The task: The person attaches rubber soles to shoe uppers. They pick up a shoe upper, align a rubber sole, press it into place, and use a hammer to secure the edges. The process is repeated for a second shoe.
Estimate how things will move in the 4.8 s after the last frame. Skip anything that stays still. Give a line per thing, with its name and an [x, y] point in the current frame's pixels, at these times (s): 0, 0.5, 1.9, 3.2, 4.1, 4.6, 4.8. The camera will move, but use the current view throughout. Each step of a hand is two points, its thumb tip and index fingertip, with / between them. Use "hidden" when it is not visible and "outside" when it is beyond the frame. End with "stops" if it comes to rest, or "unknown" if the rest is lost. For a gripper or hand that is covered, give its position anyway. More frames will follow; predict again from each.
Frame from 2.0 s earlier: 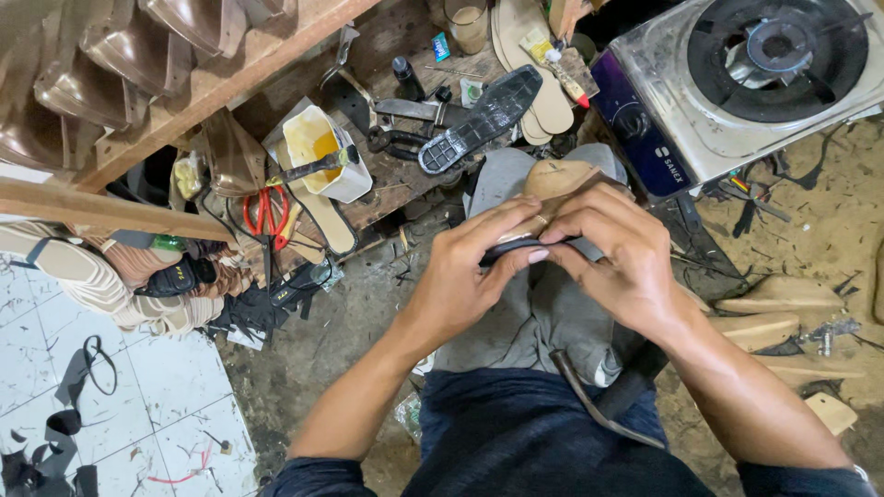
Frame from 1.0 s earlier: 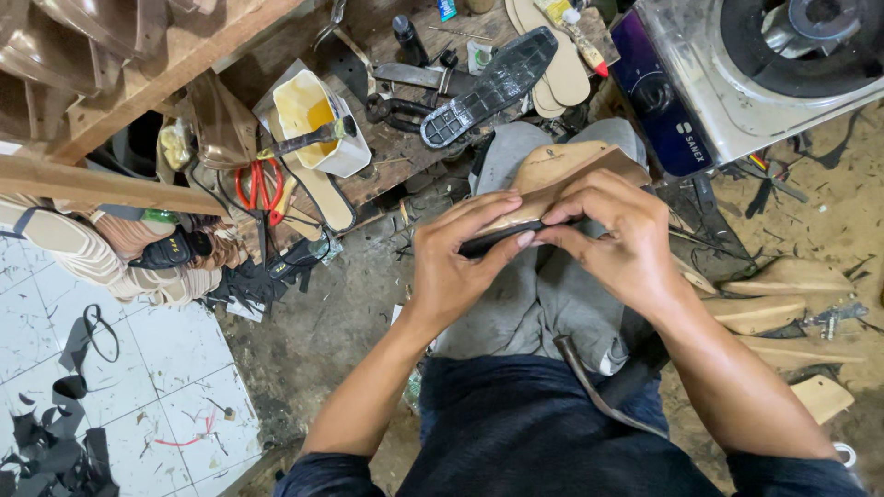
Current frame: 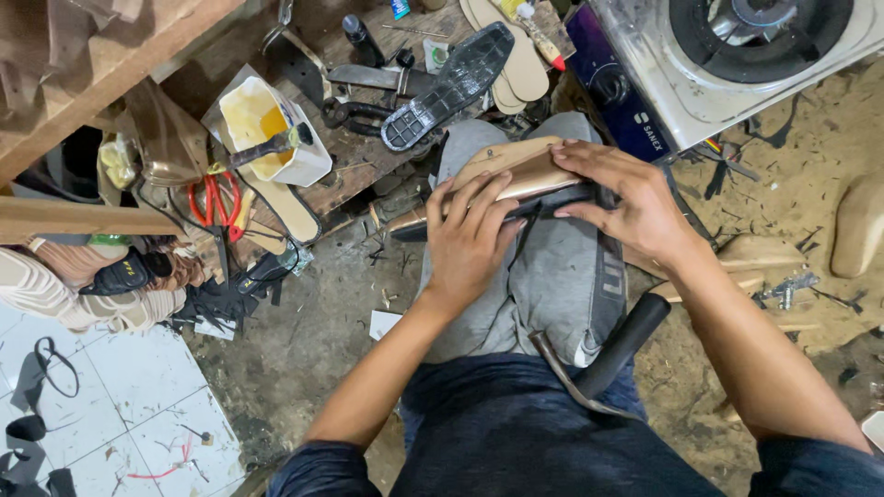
bronze shoe with black sole on wooden last: [514, 181] [517, 180] [518, 195] [516, 193] [507, 207] stops
left hand: [520, 225]/[511, 205] [549, 221]/[532, 202] [513, 231]/[506, 211] [517, 229]/[507, 202] [507, 237]/[492, 211] [500, 235]/[487, 202] [498, 231]/[490, 197]
right hand: [562, 220]/[559, 157] [576, 214]/[573, 190] [553, 233]/[552, 195] [547, 221]/[551, 192] [524, 239]/[528, 198] [517, 235]/[520, 201] [520, 233]/[523, 194]

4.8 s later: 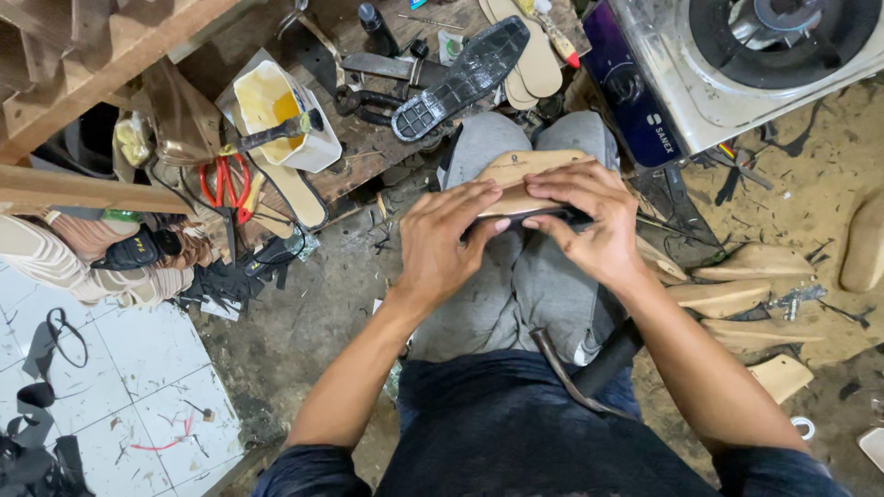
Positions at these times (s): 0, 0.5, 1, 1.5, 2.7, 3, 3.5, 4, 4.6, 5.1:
bronze shoe with black sole on wooden last: [512, 195] [517, 199] [522, 195] [528, 198] [525, 191] [477, 199] [509, 296] [516, 297] [522, 283] [525, 272]
cobbler's hammer with black handle: [597, 370] [597, 370] [597, 370] [597, 370] [597, 370] [596, 370] [675, 343] [625, 307] [631, 274] [630, 267]
left hand: [503, 225]/[497, 191] [491, 231]/[485, 192] [473, 225]/[471, 188] [450, 173]/[459, 172] [446, 131]/[491, 88] [383, 112]/[477, 79] [516, 208]/[539, 182] [541, 193]/[570, 215] [538, 173]/[573, 220] [539, 170]/[573, 216]
right hand: [525, 228]/[530, 189] [547, 224]/[553, 187] [579, 222]/[585, 174] [590, 245]/[599, 155] [564, 266]/[611, 171] [612, 391]/[574, 348] [638, 325]/[658, 316] [607, 284]/[593, 268] [593, 258]/[580, 247] [604, 249]/[595, 239]

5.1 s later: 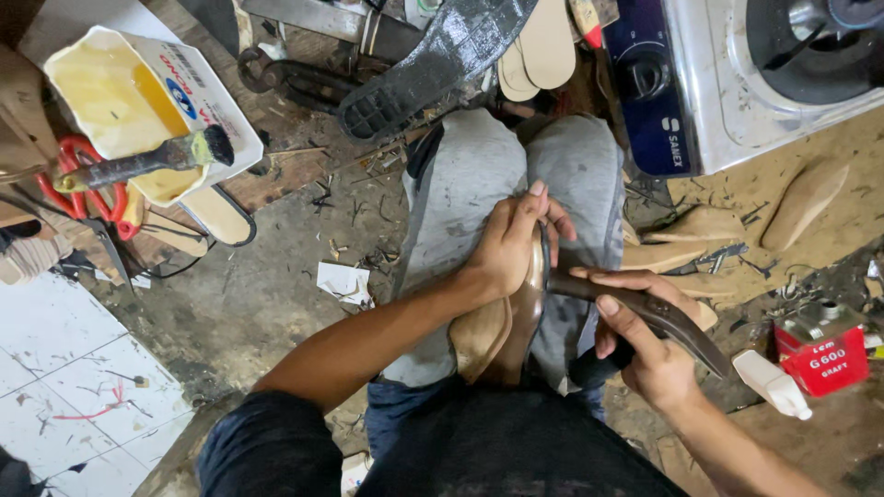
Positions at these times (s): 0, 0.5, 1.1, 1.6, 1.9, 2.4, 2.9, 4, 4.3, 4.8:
bronze shoe with black sole on wooden last: [508, 306] [510, 304] [510, 311] [592, 393] [611, 382] [589, 402] [580, 408] [556, 406] [531, 333] [532, 296]
cobbler's hammer with black handle: [626, 320] [637, 299] [651, 230] [724, 449] [697, 470] outside outside outside [647, 470] [664, 484]
left hand: [533, 184]/[564, 237] [536, 186]/[566, 235] [542, 198]/[566, 236] [623, 364]/[674, 320] [699, 339]/[739, 307] [693, 397]/[696, 378] [673, 412]/[672, 402] [540, 387]/[516, 335] [532, 344]/[526, 291] [548, 325]/[538, 294]
right hand: [603, 302]/[591, 282] [606, 279]/[603, 262] [584, 258]/[573, 236] [725, 427]/[719, 372] [702, 441]/[710, 390] [666, 446]/[675, 425] [710, 496]/[701, 454] [652, 463]/[648, 422] [643, 446]/[639, 410] [615, 452]/[620, 430]

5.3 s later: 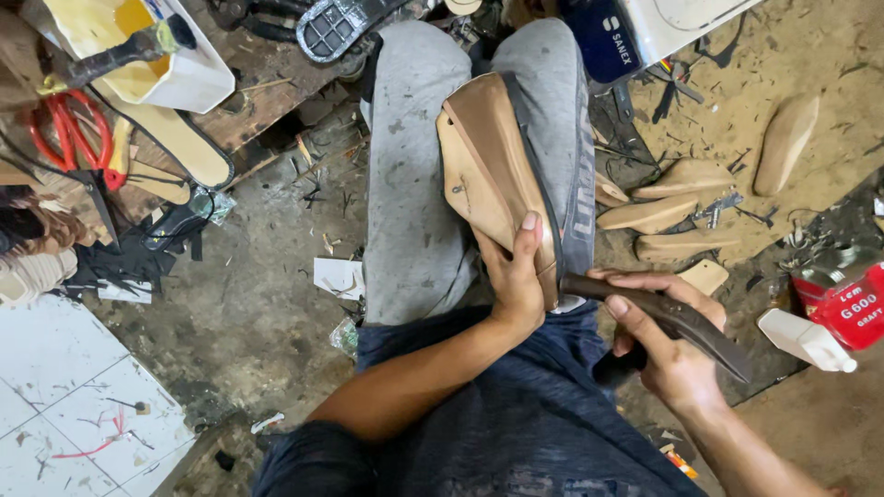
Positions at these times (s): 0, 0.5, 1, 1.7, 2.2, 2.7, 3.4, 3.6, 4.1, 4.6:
bronze shoe with black sole on wooden last: [503, 182] [504, 182] [505, 182] [507, 188] [506, 192] [502, 232] [493, 219] [493, 212] stops
cobbler's hammer with black handle: [649, 320] [648, 303] [650, 267] [630, 182] [630, 142] [611, 241] [612, 220] [611, 214] [614, 186] [637, 130]
left hand: [529, 224]/[481, 192] [533, 228]/[482, 193] [534, 232]/[481, 198] [534, 239]/[502, 208] [536, 240]/[522, 210] [504, 172]/[504, 135] [506, 155]/[512, 139] [510, 157]/[515, 138] [508, 163]/[516, 139] [503, 159]/[511, 145]
right hand: [619, 303]/[617, 285] [615, 280]/[614, 266] [613, 244]/[612, 233] [588, 160]/[586, 156] [584, 127]/[576, 118] [605, 225]/[593, 208] [587, 206]/[579, 193] [592, 204]/[583, 191] [598, 174]/[589, 162] [588, 144]/[577, 134]

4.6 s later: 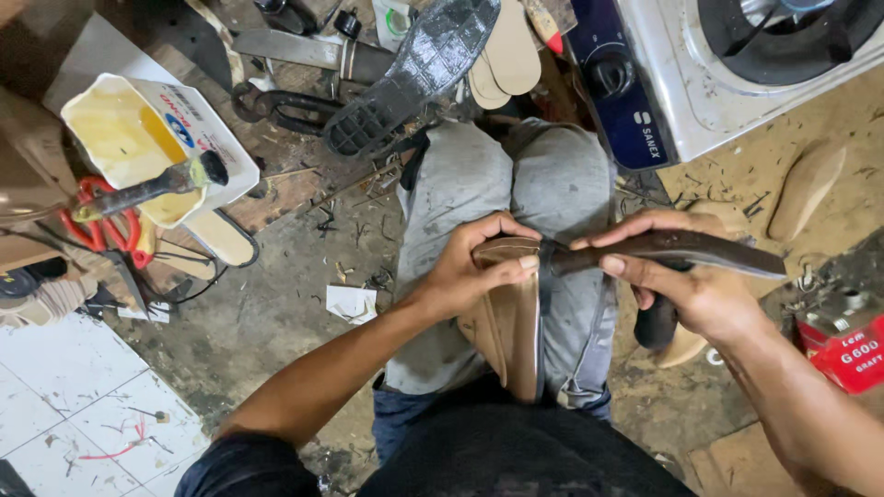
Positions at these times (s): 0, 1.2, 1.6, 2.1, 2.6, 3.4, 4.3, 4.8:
bronze shoe with black sole on wooden last: [511, 315] [548, 409] [544, 403] [546, 402] [508, 348] [507, 269] [508, 275] [514, 277]
cobbler's hammer with black handle: [663, 262] [687, 445] [711, 424] [695, 415] [632, 418] [617, 389] [607, 349] [614, 316]
left hand: [526, 268]/[533, 246] [570, 415]/[547, 411] [566, 419]/[542, 421] [567, 431]/[544, 437] [485, 365]/[482, 320] [511, 312]/[505, 288] [513, 321]/[508, 297] [519, 321]/[510, 293]
right hand: [612, 267]/[602, 252] [657, 446]/[662, 419] [656, 420]/[652, 393] [654, 406]/[641, 376] [623, 407]/[608, 382] [584, 367]/[581, 352] [579, 328]/[577, 311] [582, 294]/[587, 276]

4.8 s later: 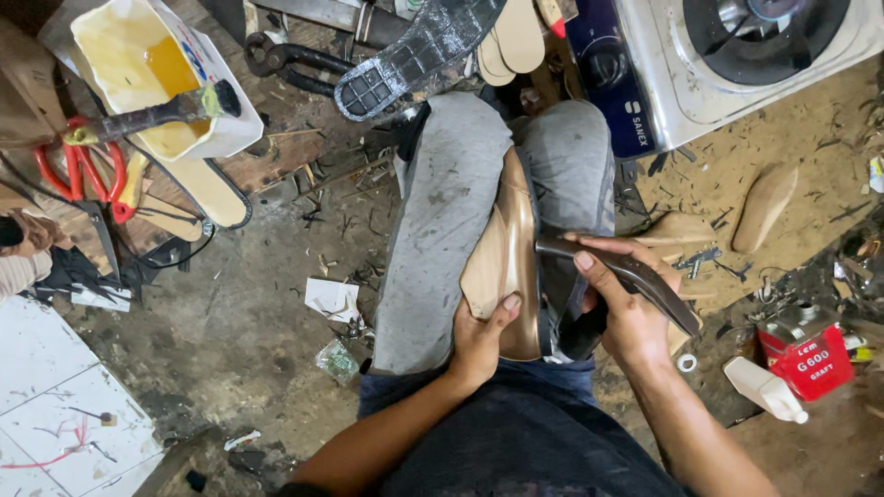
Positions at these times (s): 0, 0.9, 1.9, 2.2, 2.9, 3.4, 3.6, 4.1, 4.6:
bronze shoe with black sole on wooden last: [507, 260] [509, 269] [506, 255] [522, 162] [544, 146] [546, 143] [552, 147] [550, 139] [549, 146]
cobbler's hammer with black handle: [610, 282] [615, 172] [653, 223] [760, 220] [846, 458] [590, 219] [726, 323] [598, 215] [720, 311]
left hand: [511, 301]/[502, 277] [514, 307]/[508, 287] [473, 287]/[457, 245] [426, 152]/[424, 138] [449, 103]/[454, 119] [450, 88]/[456, 105] [456, 90]/[461, 108] [452, 83]/[459, 103] [450, 86]/[457, 103]
right hand: [580, 259]/[584, 245] [551, 211]/[546, 191] [641, 224]/[647, 198] [722, 244]/[750, 194] [742, 428]/[715, 359] [561, 235]/[569, 217] [669, 333]/[671, 301] [577, 235]/[590, 213] [693, 322]/[670, 293]

